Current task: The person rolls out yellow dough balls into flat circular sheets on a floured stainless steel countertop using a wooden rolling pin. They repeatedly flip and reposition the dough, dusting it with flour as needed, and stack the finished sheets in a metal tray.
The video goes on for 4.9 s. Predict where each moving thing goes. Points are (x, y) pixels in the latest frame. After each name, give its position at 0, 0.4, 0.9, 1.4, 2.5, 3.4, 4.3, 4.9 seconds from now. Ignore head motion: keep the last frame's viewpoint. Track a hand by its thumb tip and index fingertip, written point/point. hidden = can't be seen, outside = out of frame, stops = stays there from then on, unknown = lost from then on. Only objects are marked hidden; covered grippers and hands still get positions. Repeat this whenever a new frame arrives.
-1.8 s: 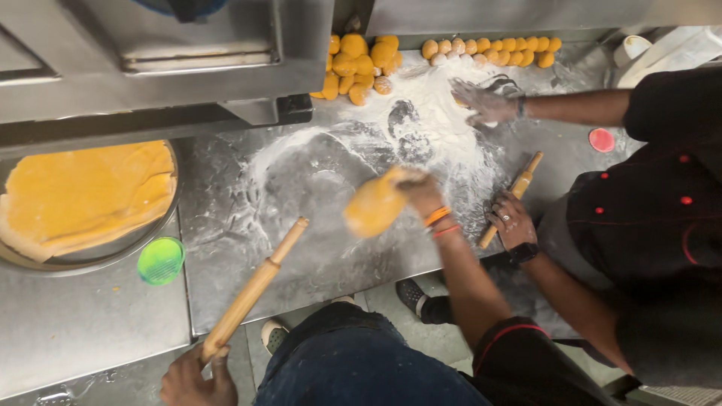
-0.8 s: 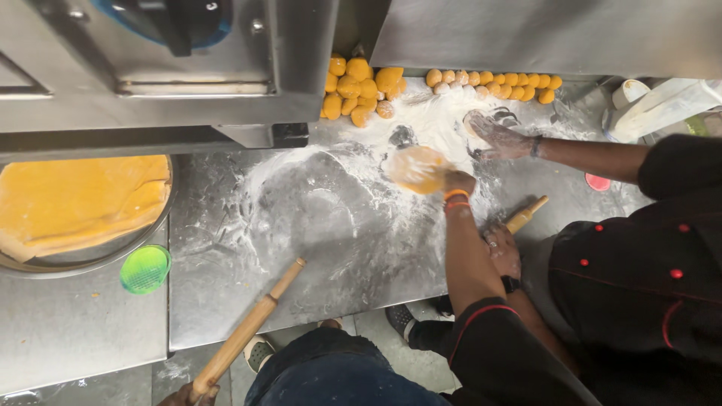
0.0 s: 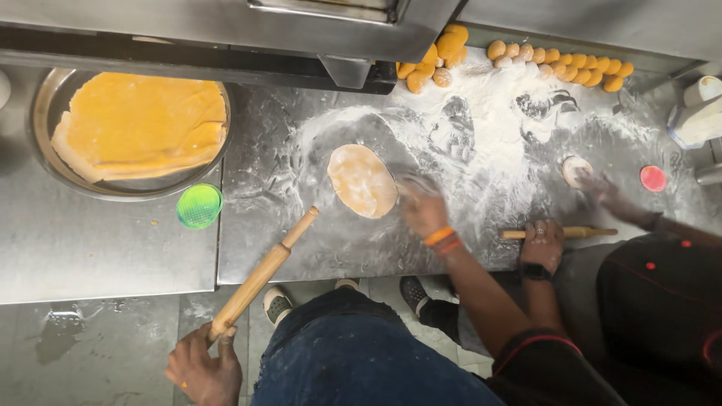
wooden rolling pin: (255, 282) (269, 274) (365, 229) (373, 217) (348, 227) (372, 208) (368, 174) (376, 182)
yellow dough sheet: (362, 180) (347, 182) (365, 210) (371, 205) (356, 204) (368, 205) (366, 207) (369, 211)
left hand: (233, 331)/(211, 325) (240, 327)/(220, 320) (327, 244)/(318, 224) (339, 211)/(337, 177) (317, 241)/(294, 197) (340, 216)/(336, 175) (337, 160)/(325, 130) (351, 160)/(339, 129)
right hand: (403, 195)/(394, 183) (330, 210)/(324, 177) (410, 233)/(412, 218) (404, 236)/(415, 202) (385, 259)/(396, 222) (409, 231)/(423, 202) (405, 178)/(414, 150) (415, 188)/(421, 159)

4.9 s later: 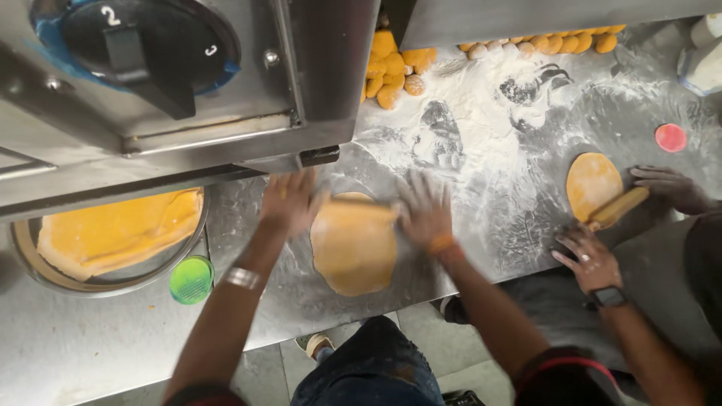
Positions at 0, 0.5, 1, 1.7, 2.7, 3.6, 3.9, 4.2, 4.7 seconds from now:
wooden rolling pin: (357, 211) (370, 222) (347, 219) (356, 237) (355, 195) (347, 267) (359, 239) (359, 249) (347, 264)
left hand: (326, 194)/(309, 163) (344, 182)/(337, 155) (305, 221)/(295, 187) (316, 253)/(309, 213) (318, 176)/(295, 164) (306, 286)/(300, 240) (319, 232)/(314, 196) (317, 246)/(313, 210) (307, 258)/(315, 219)
right hand: (397, 209)/(398, 178) (401, 251)/(413, 220) (391, 229)/(395, 197) (397, 255)/(406, 219) (394, 180)/(395, 153) (381, 300)/(396, 263) (400, 262)/(406, 231) (394, 268)/(410, 238) (363, 326)/(387, 289)

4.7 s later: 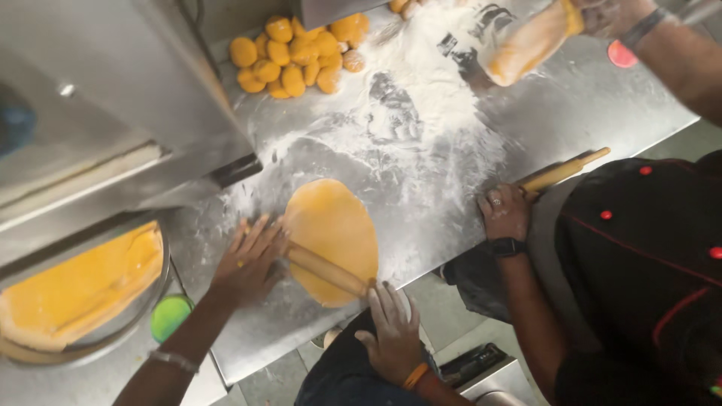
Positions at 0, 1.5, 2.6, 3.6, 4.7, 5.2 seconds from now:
wooden rolling pin: (324, 268) (264, 282) (188, 233) stops
yellow dough sheet: (331, 241) (327, 253) (336, 248) (328, 275) (330, 221) (340, 214)
left hand: (289, 266)/(287, 225) (245, 336)/(229, 318) (274, 289)/(260, 281) (300, 279)/(296, 263) (299, 238)/(280, 246) (308, 235)/(287, 233)
right hand: (361, 321)/(377, 279) (367, 226)/(366, 201) (315, 195)/(315, 190) (343, 214)/(334, 216) (346, 235)/(337, 198) (358, 224)/(351, 187)

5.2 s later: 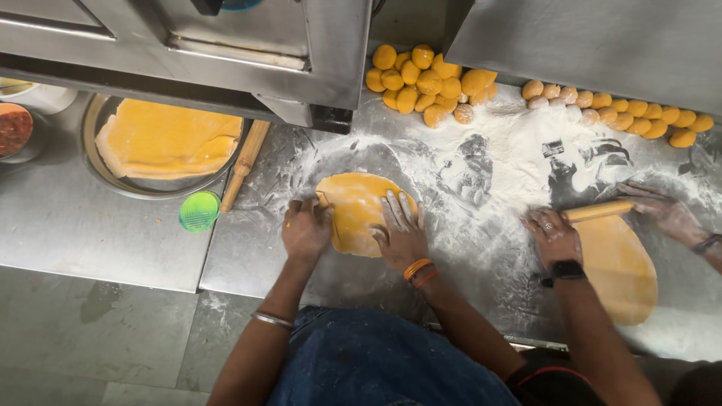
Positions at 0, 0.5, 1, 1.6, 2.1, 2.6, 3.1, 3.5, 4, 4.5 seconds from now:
wooden rolling pin: (248, 156) (248, 156) (248, 156) (248, 156) (248, 156) (252, 149) (366, 213) (379, 180) (394, 188) (387, 198)
yellow dough sheet: (363, 213) (362, 213) (361, 218) (367, 214) (363, 210) (355, 211) (364, 197) (363, 212) stops
left hand: (329, 211)/(315, 201) (326, 200)/(315, 196) (308, 218)/(298, 213) (300, 224)/(298, 212) (257, 195)/(241, 176) (264, 173)/(240, 154) (314, 220)/(331, 201) (362, 164)/(355, 128) (388, 159)/(388, 123) (378, 174)/(386, 140)
right hand: (372, 230)/(386, 198) (371, 229)/(384, 199) (409, 211)/(424, 183) (348, 223)/(361, 188) (319, 232)/(326, 221) (289, 263)/(292, 230) (400, 236)/(424, 211) (413, 192)/(427, 166) (430, 200)/(451, 176) (427, 217)/(447, 193)

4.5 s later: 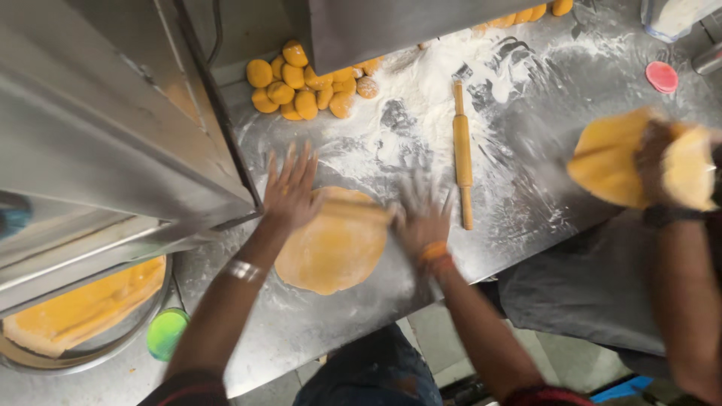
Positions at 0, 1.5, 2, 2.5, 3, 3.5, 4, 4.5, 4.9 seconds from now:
wooden rolling pin: (347, 211) (335, 270) (314, 286) (303, 285) (313, 266) (323, 231) (346, 285) (350, 274) (384, 225)
yellow dough sheet: (333, 240) (336, 237) (334, 246) (319, 242) (323, 244) (340, 253) (331, 247) (339, 241) (342, 259)
left hand: (325, 191)/(313, 153) (320, 309)/(287, 266) (286, 305)/(258, 266) (278, 310)/(251, 271) (284, 274)/(255, 235) (288, 228)/(257, 209) (320, 308)/(304, 268) (319, 276)/(310, 236) (374, 178)/(368, 142)
right hand: (395, 208)/(402, 175) (386, 266)/(386, 231) (364, 291)/(372, 255) (363, 299)/(366, 263) (367, 267)/(373, 235) (356, 191)/(353, 161) (396, 308)/(399, 270) (386, 331)/(405, 288) (413, 248)/(429, 215)

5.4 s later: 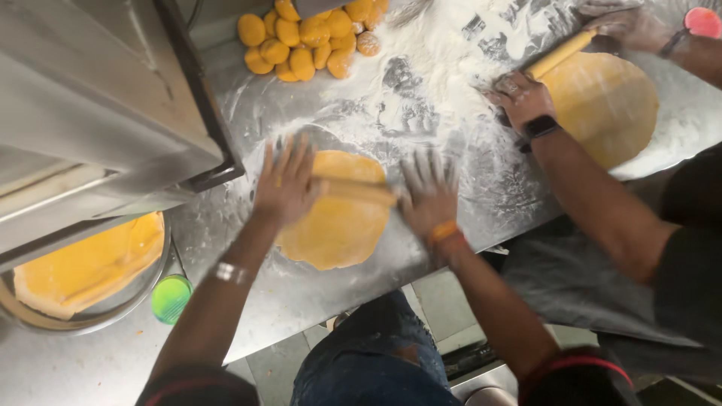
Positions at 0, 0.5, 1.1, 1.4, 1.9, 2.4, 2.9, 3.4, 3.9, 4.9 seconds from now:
wooden rolling pin: (352, 192) (350, 208) (330, 198) (362, 220) (374, 208) (365, 204) (344, 214) (322, 226) (326, 230) (333, 259)
yellow dough sheet: (332, 210) (339, 209) (344, 217) (345, 214) (353, 212) (340, 222) (343, 208) (331, 223) (339, 223) (340, 227)
left hand: (325, 184)/(310, 145) (317, 205)/(298, 171) (302, 212)/(253, 190) (348, 253)/(310, 218) (346, 217)/(330, 177) (342, 175)/(338, 137) (302, 225)/(286, 186) (294, 253)/(246, 227) (316, 271)/(260, 258) (305, 282)/(278, 246)
right hand: (395, 195)/(406, 158) (396, 210)/(395, 172) (359, 166)/(341, 137) (409, 206)/(403, 173) (418, 223)/(421, 191) (392, 255)/(404, 213) (388, 236)/(399, 201) (370, 208)/(360, 173) (367, 204)/(344, 174) (390, 276)/(389, 241)

